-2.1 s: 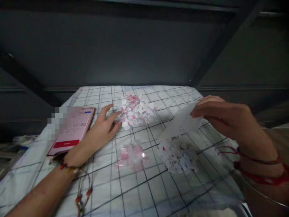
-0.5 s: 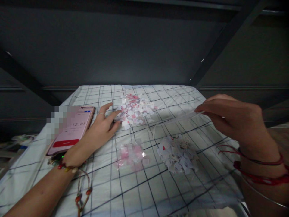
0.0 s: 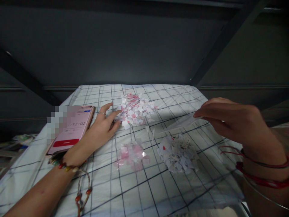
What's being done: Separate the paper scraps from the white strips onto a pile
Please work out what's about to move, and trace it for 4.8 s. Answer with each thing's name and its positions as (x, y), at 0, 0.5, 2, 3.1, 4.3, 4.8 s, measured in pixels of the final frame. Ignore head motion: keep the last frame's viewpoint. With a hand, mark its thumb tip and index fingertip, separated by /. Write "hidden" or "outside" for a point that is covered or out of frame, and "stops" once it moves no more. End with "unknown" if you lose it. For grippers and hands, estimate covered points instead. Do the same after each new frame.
white slotted plastic card: (186, 122) (174, 129) (177, 126) (178, 123) (177, 134) (177, 137)
right hand: (205, 115)/(195, 121) (192, 122)/(182, 129) (196, 119)/(185, 124) (199, 117)/(189, 123) (198, 126)/(190, 134) (198, 132)/(188, 139)

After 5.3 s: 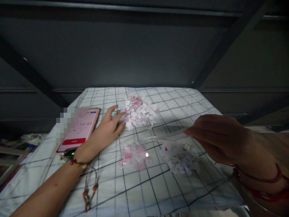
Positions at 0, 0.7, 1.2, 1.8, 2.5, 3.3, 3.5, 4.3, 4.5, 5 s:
white slotted plastic card: (177, 135) (174, 119) (180, 118) (179, 110) (176, 115) (186, 121) (180, 125) (177, 119) (173, 123) (169, 134)
narrow white paper strip: (153, 134) (153, 126) (156, 132) (156, 132) (156, 132) (158, 134) (158, 135) hidden hidden hidden
small pink scrap: hidden hidden hidden hidden hidden (148, 129) (148, 129) (148, 129) (147, 130) (141, 141)
right hand: (196, 132)/(185, 136) (192, 116)/(180, 119) (195, 114)/(186, 118) (190, 108)/(182, 111) (189, 112)/(176, 116) (193, 116)/(188, 120) (193, 118)/(188, 123) (193, 114)/(183, 117) (188, 118)/(177, 123) (185, 126)/(176, 131)

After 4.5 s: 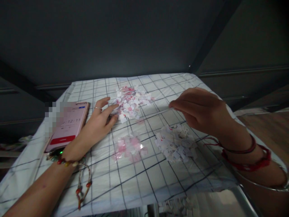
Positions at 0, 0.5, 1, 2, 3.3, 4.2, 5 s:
white slotted plastic card: (165, 111) (161, 124) (159, 118) (171, 110) (179, 120) (175, 94) (175, 95)
small pink scrap: (140, 122) (134, 134) hidden hidden hidden hidden hidden
right hand: (182, 104)/(169, 110) (178, 113)/(167, 119) (175, 111)/(166, 115) (185, 100)/(177, 107) (195, 109)/(188, 119) (192, 92)/(176, 94) (193, 93)/(177, 97)

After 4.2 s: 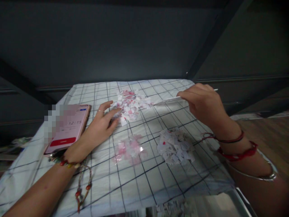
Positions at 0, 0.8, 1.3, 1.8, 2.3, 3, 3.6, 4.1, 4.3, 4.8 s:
white slotted plastic card: (174, 99) (174, 100) (176, 103) (176, 108) (175, 112) (174, 111) (178, 117) (177, 122) (169, 126) (168, 120)
small pink scrap: hidden hidden (155, 112) (154, 120) (147, 124) (147, 135) (144, 137) (144, 137) (144, 137) (144, 139)
right hand: (189, 98)/(175, 99) (191, 99)/(176, 102) (190, 98)/(183, 100) (189, 104)/(182, 106) (192, 106)/(182, 112) (192, 105)/(182, 110) (197, 109)/(185, 116) (193, 112)/(184, 119) (187, 117)/(178, 123) (187, 114)/(177, 119)

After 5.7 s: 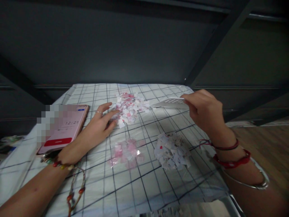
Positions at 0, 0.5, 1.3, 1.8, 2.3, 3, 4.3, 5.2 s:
white slotted plastic card: (174, 102) (171, 105) (171, 106) (170, 108) (175, 109) (180, 114) (171, 109) (178, 117)
small white paper scrap: hidden (150, 111) (150, 113) (152, 115) (155, 119) (164, 128) stops
right hand: (186, 101)/(177, 100) (181, 103)/(174, 105) (186, 104)/(175, 106) (187, 107)/(174, 109) (188, 104)/(179, 108) (192, 107)/(184, 113) (183, 106)/(175, 109) (191, 113)/(182, 117)

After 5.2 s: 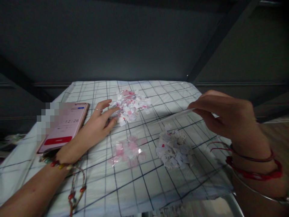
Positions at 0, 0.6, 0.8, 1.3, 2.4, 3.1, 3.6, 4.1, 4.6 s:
white slotted plastic card: (182, 114) (184, 120) (174, 120) (170, 122) (157, 113) (156, 115) (162, 112) (166, 112) (177, 110)
small white paper scrap: hidden hidden hidden hidden hidden hidden (144, 115) (145, 117) (154, 122)
right hand: (196, 110)/(186, 115) (203, 110)/(192, 117) (194, 111)/(183, 119) (188, 115)/(179, 122) (172, 109)/(163, 114) (171, 110)/(162, 115) (180, 109)/(167, 115) (187, 107)/(175, 112) (190, 104)/(180, 109)

